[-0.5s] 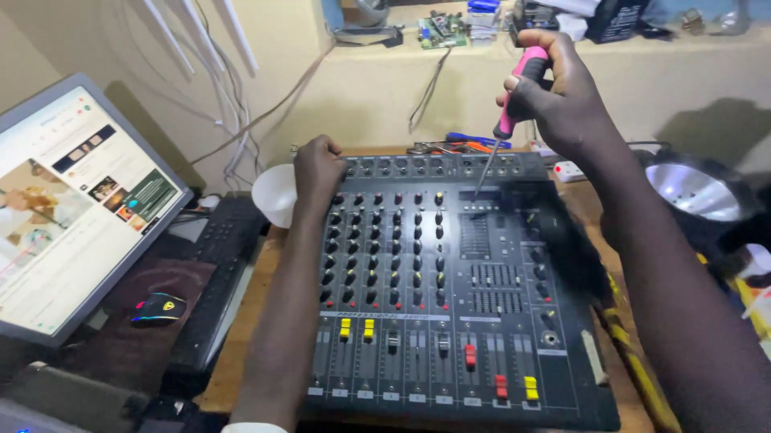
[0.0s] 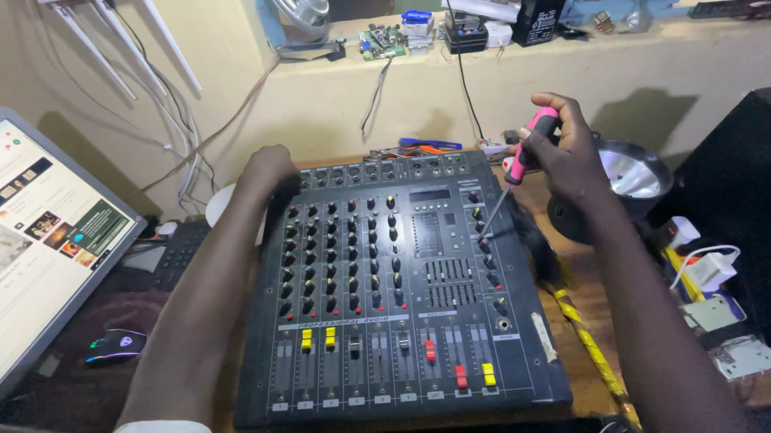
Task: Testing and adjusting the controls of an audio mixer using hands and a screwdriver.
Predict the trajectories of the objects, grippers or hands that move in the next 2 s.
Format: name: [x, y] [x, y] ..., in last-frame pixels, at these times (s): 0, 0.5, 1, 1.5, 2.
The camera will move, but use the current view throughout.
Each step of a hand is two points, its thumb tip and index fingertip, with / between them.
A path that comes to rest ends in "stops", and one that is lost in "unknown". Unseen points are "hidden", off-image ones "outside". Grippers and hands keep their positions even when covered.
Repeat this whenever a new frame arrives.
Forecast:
pink and black screwdriver: [516, 172] [506, 176] [568, 190] [602, 281] [565, 300]
left hand: [296, 185]/[287, 178] [298, 177]/[281, 177] [427, 158]/[421, 161] [608, 176]/[609, 171] [520, 209]/[528, 195]
right hand: [522, 131]/[532, 98] [514, 133]/[525, 98] [569, 135]/[566, 108] [594, 225]/[594, 208] [531, 262]/[537, 240]

